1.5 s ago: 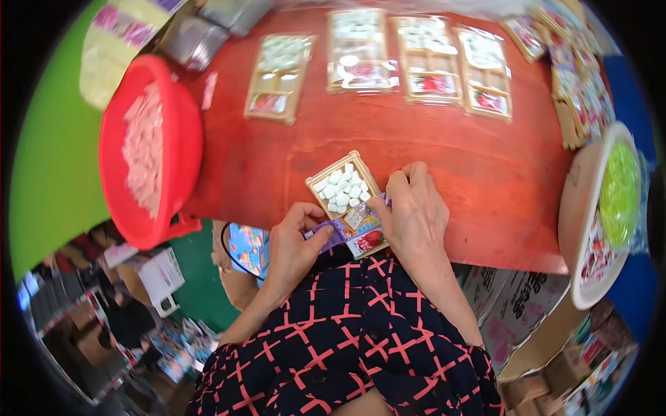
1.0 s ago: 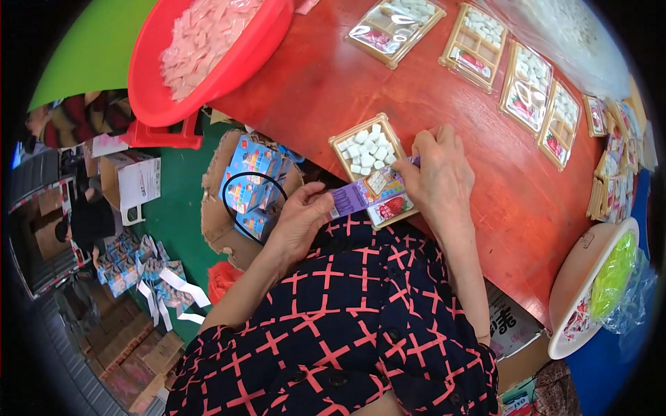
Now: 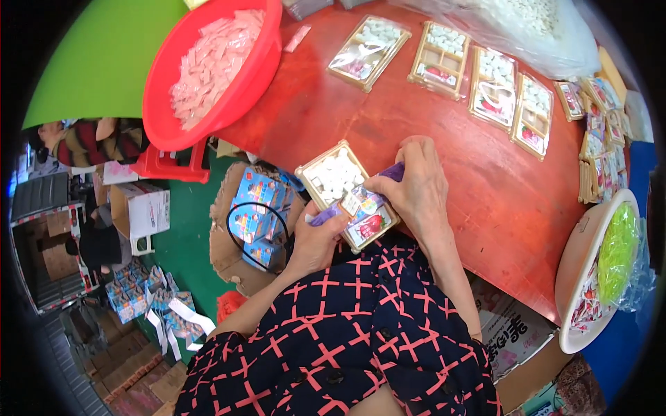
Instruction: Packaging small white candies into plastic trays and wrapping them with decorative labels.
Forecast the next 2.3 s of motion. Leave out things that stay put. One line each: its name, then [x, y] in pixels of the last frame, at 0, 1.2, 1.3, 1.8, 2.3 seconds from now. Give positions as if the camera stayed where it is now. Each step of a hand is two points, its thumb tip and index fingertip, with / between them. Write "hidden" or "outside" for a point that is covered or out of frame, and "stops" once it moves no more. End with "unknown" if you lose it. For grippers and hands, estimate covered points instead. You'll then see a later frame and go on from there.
beige plastic candy tray: [347, 197] [504, 243] [493, 264] [501, 234] [479, 159]
purple label strip: [355, 201] [487, 218] [465, 236] [465, 221] [463, 178]
left hand: [345, 214]/[340, 192] [452, 216]/[453, 210] [465, 219]/[460, 214] [472, 210]/[464, 167] [461, 184]/[471, 164]
right hand: [378, 181]/[404, 163] [522, 223]/[504, 225] [509, 239]/[492, 239] [509, 216]/[497, 214] [485, 184]/[492, 175]

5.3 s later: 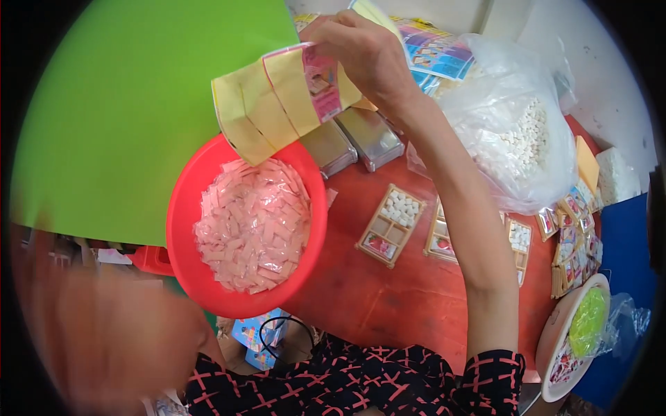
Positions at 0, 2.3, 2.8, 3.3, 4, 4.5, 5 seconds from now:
beige plastic candy tray: [517, 250] [517, 250] [517, 250] [517, 250] [505, 251] [498, 331] [496, 331]
pink label strip: [322, 81] [489, 208] [483, 287] [462, 396] [464, 372] [471, 362] [467, 364]
yellow label backing sheet: [291, 94] [340, 42] [353, 55] [350, 96] stops
left hand: [295, 198]/[261, 140] [301, 44]/[313, 31] [338, 56]/[335, 34] [429, 230]/[443, 215] [509, 228]/[513, 217] [503, 311]/[510, 300] [467, 359]/[483, 328]
right hand: [324, 51]/[319, 42] [538, 253]/[544, 262] [517, 324]/[520, 330] [505, 398]/[506, 389] [512, 370]/[512, 365] [506, 382]/[505, 380] [498, 382]/[501, 379]

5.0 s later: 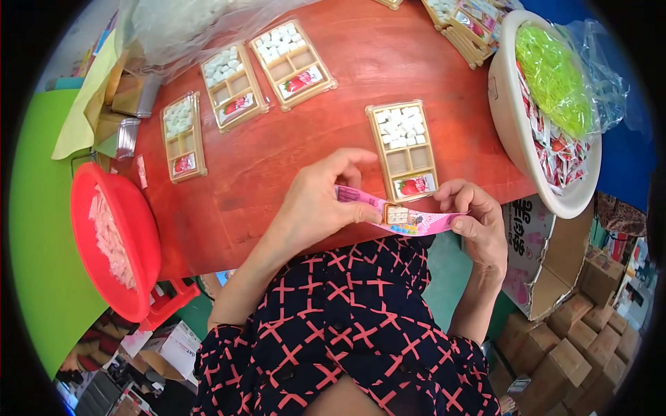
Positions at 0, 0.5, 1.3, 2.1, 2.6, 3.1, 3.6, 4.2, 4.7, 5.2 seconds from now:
beige plastic candy tray: [403, 151] [403, 151] [370, 211] [413, 218] [418, 197] [413, 209] [418, 182] [379, 303] [392, 271] [397, 281]
pink label strip: [398, 215] [408, 165] [375, 227] [400, 233] [399, 213] [390, 234] [391, 210] [306, 266] [390, 223] [375, 254]
left hand: [375, 213]/[370, 159] [385, 164]/[366, 138] [349, 224]/[333, 205] [377, 203]/[361, 181] [370, 194]/[342, 181] [360, 203]/[352, 187] [379, 215]/[343, 139] [320, 274]/[331, 211] [348, 249]/[341, 216] [365, 260]/[361, 256]
right hand: [452, 226]/[464, 216] [439, 152]/[460, 161] [400, 216]/[425, 229] [427, 239]/[448, 258] [425, 219]/[447, 240] [419, 226]/[451, 236] [424, 205]/[450, 219] [400, 289]/[428, 233] [426, 238]/[428, 227] [431, 252]/[418, 244]

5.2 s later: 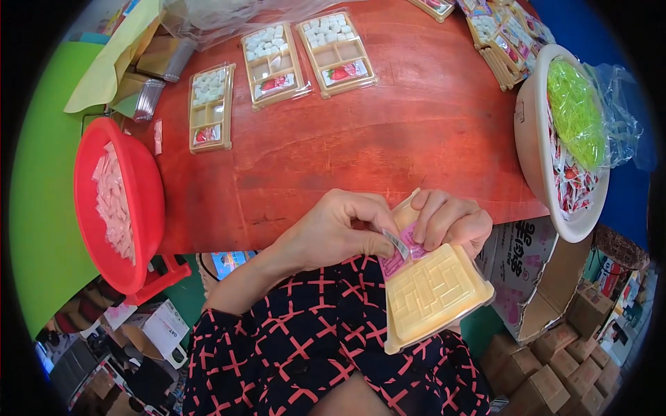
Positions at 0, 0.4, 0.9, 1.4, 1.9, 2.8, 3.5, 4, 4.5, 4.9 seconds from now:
beige plastic candy tray: [430, 276] [429, 272] [368, 129] [505, 8] hidden hidden hidden hidden hidden hidden
pink label strip: [403, 250] [397, 261] [372, 157] hidden hidden hidden hidden hidden hidden hidden
yellow label backing sheet: [112, 60] [112, 60] [112, 60] [112, 60] [107, 40] [70, 75] [78, 99] [89, 99] [75, 65] [68, 57]
purple label strip: hidden hidden hidden hidden hidden [114, 12] outside [158, 7] outside outside
left hand: [390, 255]/[387, 251] [402, 235]/[382, 199] [365, 164]/[354, 149] [263, 155]/[258, 131] [124, 52]/[120, 53] unknown
right hand: [460, 252]/[446, 244] [448, 232]/[435, 225] [406, 140]/[408, 131] [512, 16]/[526, 8] [241, 7]/outside outside outside outside outside [529, 40]/[513, 15]

